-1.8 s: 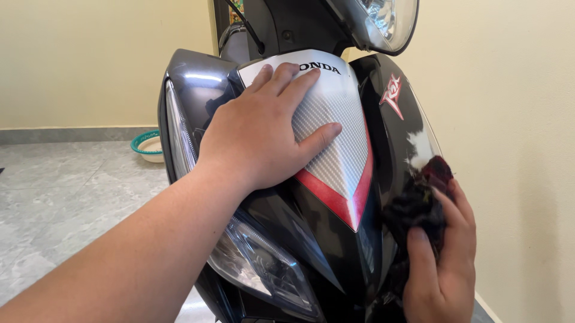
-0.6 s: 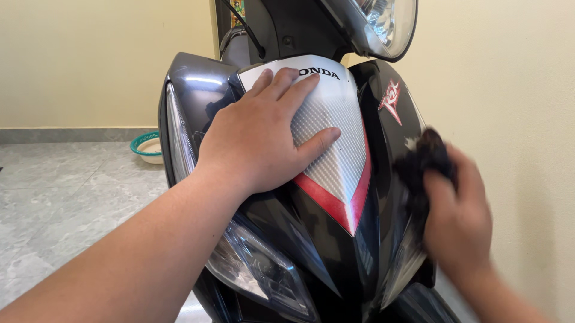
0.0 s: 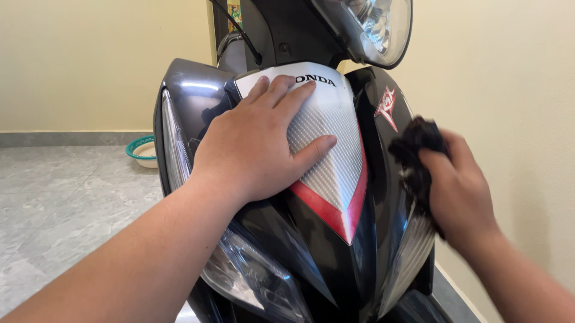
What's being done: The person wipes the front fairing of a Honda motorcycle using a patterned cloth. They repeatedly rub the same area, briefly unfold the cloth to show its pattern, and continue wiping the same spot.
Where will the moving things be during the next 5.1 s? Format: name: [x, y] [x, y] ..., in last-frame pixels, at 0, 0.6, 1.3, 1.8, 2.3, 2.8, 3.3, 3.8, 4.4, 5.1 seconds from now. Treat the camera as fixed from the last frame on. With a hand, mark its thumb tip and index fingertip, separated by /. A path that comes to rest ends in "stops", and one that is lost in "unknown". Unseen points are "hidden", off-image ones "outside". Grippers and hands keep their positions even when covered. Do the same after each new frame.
dark patterned cloth: [417, 157] [410, 126] [429, 198] [418, 220] [427, 211] [425, 201] [410, 220] [374, 192] [404, 168] [494, 141]
left hand: [332, 139]/[309, 85] [334, 138]/[310, 85] [347, 135]/[325, 78] [376, 110]/[420, 134] [369, 146]/[412, 163] [397, 240]/[439, 188] [430, 195]/[433, 167] [431, 127]/[429, 121] [375, 168]/[352, 143] [498, 87]/[463, 66]
right hand: [429, 152]/[423, 136] [417, 125]/[410, 111] [445, 207]/[451, 162] [450, 153]/[387, 111] [476, 138]/[433, 146] [438, 113]/[408, 110] [433, 99]/[392, 106] [396, 128]/[361, 138] [449, 91]/[422, 32] outside/[542, 4]

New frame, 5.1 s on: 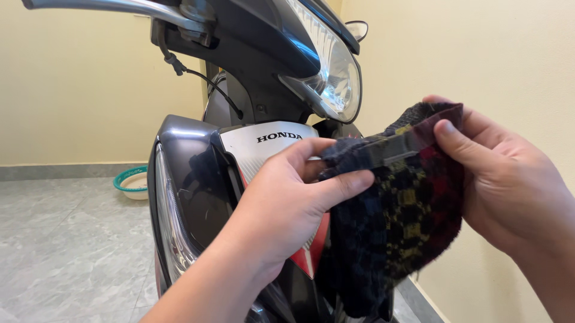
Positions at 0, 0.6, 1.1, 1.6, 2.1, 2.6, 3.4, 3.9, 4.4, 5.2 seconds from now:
dark patterned cloth: [391, 202] [378, 227] [352, 214] [402, 179] [352, 215] [319, 204] [319, 188] [309, 178] [344, 198] [346, 228]
left hand: [370, 178]/[361, 156] [394, 149]/[398, 140] [281, 105]/[266, 106] [422, 222]/[397, 186] [273, 121]/[291, 124] [207, 103]/[210, 117] [206, 70]/[207, 88] [192, 57]/[206, 67] [284, 78]/[294, 93] [369, 107]/[353, 124]
right hand: [439, 128]/[422, 105] [442, 135]/[399, 122] [427, 235]/[382, 211] [427, 100]/[375, 142] [424, 190]/[383, 149] [434, 146]/[444, 174] [481, 132]/[456, 121] [471, 131]/[460, 130] [430, 105]/[411, 116] [442, 79]/[353, 109]

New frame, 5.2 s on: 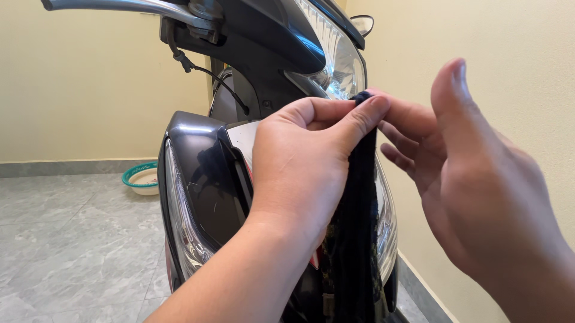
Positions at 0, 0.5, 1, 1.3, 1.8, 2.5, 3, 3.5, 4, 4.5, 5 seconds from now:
dark patterned cloth: [358, 215] [360, 209] [347, 209] [372, 196] [359, 205] [369, 193] [353, 225] [370, 216] [360, 219] [353, 224] [323, 231]
left hand: [382, 98]/[365, 115] [357, 80]/[365, 118] [337, 74]/[345, 106] [300, 94]/[318, 117] [312, 92]/[346, 113] [291, 118]/[387, 177] [336, 160]/[334, 174] [358, 213]/[351, 152] [333, 198]/[301, 213] [315, 181]/[344, 187] [306, 196]/[335, 190]
right hand: [454, 70]/[364, 101] [397, 153]/[387, 129] [403, 232]/[395, 227] [437, 137]/[421, 138] [427, 123]/[393, 143] [389, 114]/[343, 124] [412, 194]/[377, 172] [396, 220]/[385, 142] [402, 196]/[380, 191] [390, 169]/[361, 157] [366, 180]/[341, 172]

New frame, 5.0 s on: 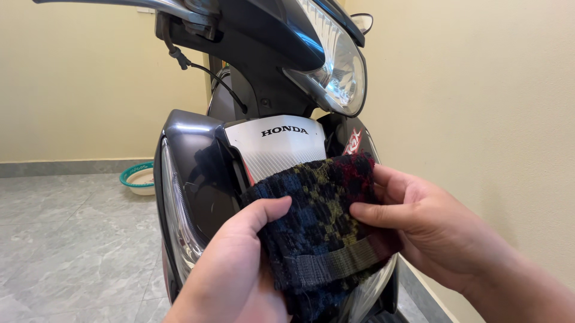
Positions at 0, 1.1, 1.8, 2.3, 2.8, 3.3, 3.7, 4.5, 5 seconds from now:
dark patterned cloth: [323, 229] [316, 232] [196, 212] [177, 253] [191, 207] [182, 186] [202, 221] [196, 170] [205, 206]
left hand: [307, 193]/[336, 187] [292, 206]/[325, 196] [160, 162]/[189, 146] [229, 278]/[193, 239] [230, 230]/[201, 191] [213, 189]/[165, 163] [235, 231]/[194, 187] [225, 170]/[193, 140] [239, 225]/[208, 175]
right hand: [367, 178]/[342, 170] [340, 210]/[331, 184] [323, 171]/[322, 163] [316, 184]/[317, 169] [318, 186]/[319, 171] stops

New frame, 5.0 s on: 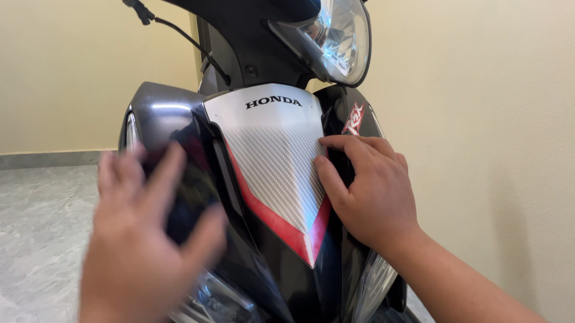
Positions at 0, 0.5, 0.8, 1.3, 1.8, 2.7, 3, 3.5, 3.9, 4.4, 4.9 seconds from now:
dark patterned cloth: [175, 188] [202, 266] [165, 158] [168, 149] [177, 199] [168, 193] [176, 230] [193, 281] [167, 194] [167, 159] [164, 145]
left hand: [220, 212]/[180, 150] [241, 275]/[210, 218] [197, 166]/[145, 129] [200, 166]/[160, 119] [213, 206]/[168, 149] [219, 198]/[153, 151] [219, 245]/[168, 176] [261, 308]/[188, 235] [212, 203]/[153, 155] [195, 159]/[151, 125] [194, 153]/[152, 109]
right hand: [322, 161]/[322, 146] [323, 161]/[322, 149] [322, 161]/[322, 148] [319, 163]/[320, 149] [323, 163]/[323, 149] [325, 163]/[323, 150] [319, 175]/[326, 145] [298, 190]/[325, 147] stops

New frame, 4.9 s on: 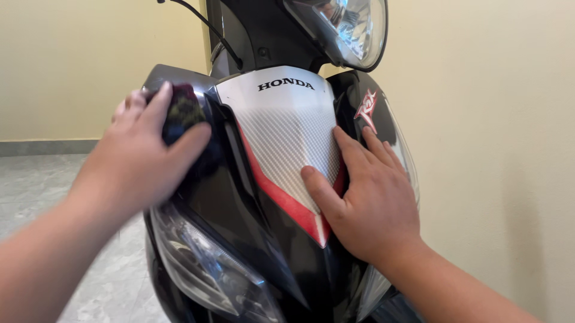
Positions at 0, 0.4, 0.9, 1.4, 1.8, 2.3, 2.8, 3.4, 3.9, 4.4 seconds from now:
dark patterned cloth: [180, 121] [203, 241] [197, 220] [189, 176] [178, 139] [185, 156] [193, 176] [188, 158] [193, 225] [208, 239]
left hand: [209, 128]/[168, 86] [245, 255]/[189, 186] [244, 231]/[191, 175] [229, 181]/[175, 135] [203, 137]/[161, 103] [208, 160]/[174, 115] [210, 181]/[184, 125] [203, 160]/[180, 112] [217, 264]/[202, 180] [252, 261]/[204, 185]

